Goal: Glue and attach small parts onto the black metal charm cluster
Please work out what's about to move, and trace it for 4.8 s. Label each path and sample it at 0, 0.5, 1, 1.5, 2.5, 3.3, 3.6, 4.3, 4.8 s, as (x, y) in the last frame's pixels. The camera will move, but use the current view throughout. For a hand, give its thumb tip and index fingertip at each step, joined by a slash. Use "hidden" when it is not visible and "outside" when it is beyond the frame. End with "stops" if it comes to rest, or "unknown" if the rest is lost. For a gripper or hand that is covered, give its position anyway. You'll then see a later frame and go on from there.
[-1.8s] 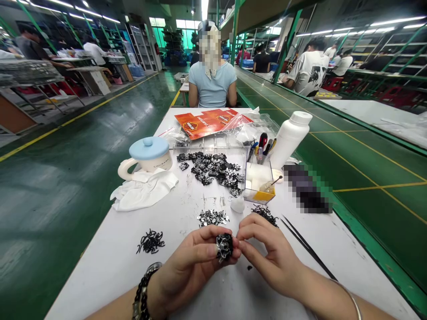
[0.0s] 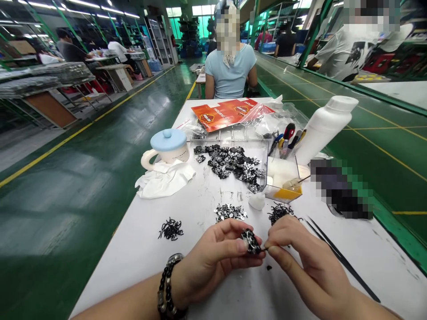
black and silver metal charm: (251, 242) (254, 244) (254, 245) (255, 244) (252, 238) (249, 237) (250, 237) (262, 256) (259, 270)
left hand: (251, 246)/(250, 231) (254, 248)/(250, 235) (256, 249)/(251, 236) (256, 248)/(251, 235) (253, 239)/(249, 229) (248, 239)/(250, 228) (248, 240)/(250, 229) (258, 268)/(262, 235) (248, 275)/(271, 267)
right hand: (275, 249)/(272, 258) (271, 249)/(268, 259) (269, 249)/(269, 261) (270, 249)/(268, 259) (270, 249)/(263, 251) (273, 255)/(255, 243) (273, 254)/(256, 244) (269, 266)/(274, 224) (264, 273)/(265, 231)

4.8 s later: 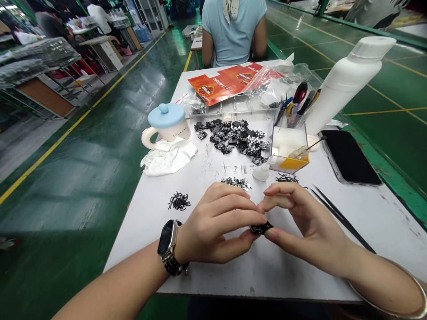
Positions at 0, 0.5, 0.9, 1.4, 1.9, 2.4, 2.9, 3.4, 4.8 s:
small translucent glue bottle: (261, 172) (261, 172) (261, 172) (261, 172) (261, 172) (269, 179) (316, 188) (309, 203) (310, 216)
left hand: (251, 232)/(273, 225) (255, 227)/(265, 222) (263, 232)/(262, 221) (259, 227)/(257, 217) (258, 225)/(251, 215) (259, 229)/(256, 223) stops
right hand: (266, 230)/(267, 195) (265, 228)/(266, 197) (264, 224)/(266, 224) (260, 213)/(268, 224) (268, 183)/(275, 174) (265, 181)/(280, 183) (315, 179)/(317, 186) (300, 202)/(311, 207) (300, 218)/(303, 216)

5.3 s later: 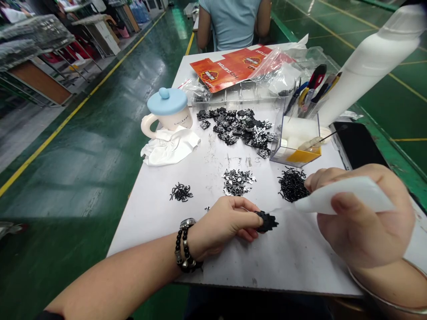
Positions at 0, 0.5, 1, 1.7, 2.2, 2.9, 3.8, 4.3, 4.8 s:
small translucent glue bottle: (344, 196) (333, 195) (271, 168) (274, 172) stops
thin metal pick tool: (322, 140) (322, 140) (322, 140) (328, 137) (326, 156) (321, 205) (332, 151) (335, 133) (343, 217)
right hand: (332, 195)/(343, 200) (319, 192)/(330, 195) (270, 175)/(283, 172) (338, 134)/(341, 132) unknown

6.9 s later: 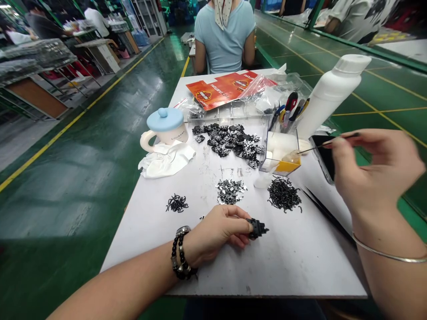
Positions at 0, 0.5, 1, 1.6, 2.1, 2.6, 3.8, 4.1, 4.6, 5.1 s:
black and silver metal charm: (257, 228) (257, 227) (256, 229) (264, 231) (259, 226) (256, 226) (260, 225) (257, 227) (273, 260) (267, 239)
thin metal pick tool: (324, 145) (304, 151) stops
left hand: (253, 230)/(250, 225) (253, 230)/(250, 223) (250, 229)/(248, 222) (256, 233)/(253, 223) (255, 229)/(250, 217) (254, 226)/(250, 217) (259, 226)/(255, 216) (255, 235)/(259, 222) (255, 261)/(274, 260) (263, 250)/(266, 233)
right hand: (328, 147)/(344, 137) (316, 153)/(359, 141) unknown

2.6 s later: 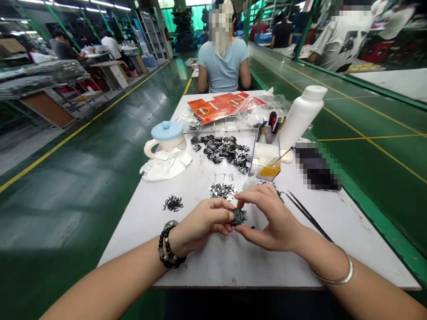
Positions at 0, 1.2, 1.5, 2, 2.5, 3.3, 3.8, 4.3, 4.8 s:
black and silver metal charm: (238, 217) (240, 215) (237, 217) (245, 237) (243, 223) hidden hidden hidden hidden
small translucent glue bottle: (250, 184) (250, 184) (250, 184) (250, 184) (250, 184) (250, 184) (250, 184) (246, 190) (200, 180)
white cloth: (165, 166) (165, 166) (165, 166) (165, 166) (165, 166) (165, 166) (165, 166) (168, 156) (173, 170)
left hand: (236, 217)/(234, 212) (239, 216)/(238, 210) (236, 223)/(239, 212) (232, 240)/(245, 235) (239, 231)/(242, 218) (238, 210)/(238, 214) (222, 186)/(222, 190) (162, 155)/(160, 151) (131, 126)/(152, 135)
right hand: (239, 225)/(236, 201) (241, 222)/(235, 208) (243, 222)/(237, 216) unknown

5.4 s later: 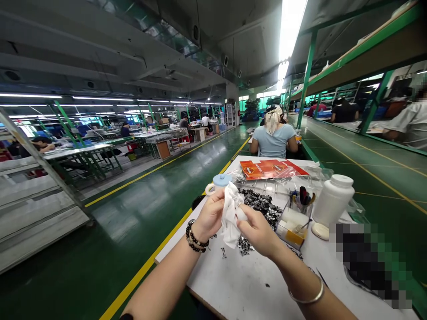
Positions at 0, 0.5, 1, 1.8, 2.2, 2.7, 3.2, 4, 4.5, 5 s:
small translucent glue bottle: (242, 214) (245, 224) (268, 247) (277, 272) (275, 244) (271, 247) (270, 249) (289, 241) (303, 243) (301, 273)
white cloth: (230, 214) (227, 216) (250, 244) (219, 201) (212, 192) (218, 204) stops
black and silver metal charm: hidden hidden hidden hidden hidden hidden hidden (252, 239) (259, 253) (262, 261)
left hand: (235, 201)/(235, 195) (220, 193)/(224, 190) (247, 217)/(249, 214) unknown
right hand: (235, 220)/(241, 226) (242, 230)/(248, 231) (263, 249)/(263, 258) (276, 261)/(273, 277) (269, 242)/(274, 249) (268, 246)/(269, 245) (268, 250)/(268, 250) (283, 240)/(289, 238) (304, 242)/(309, 244) (299, 295)/(297, 272)

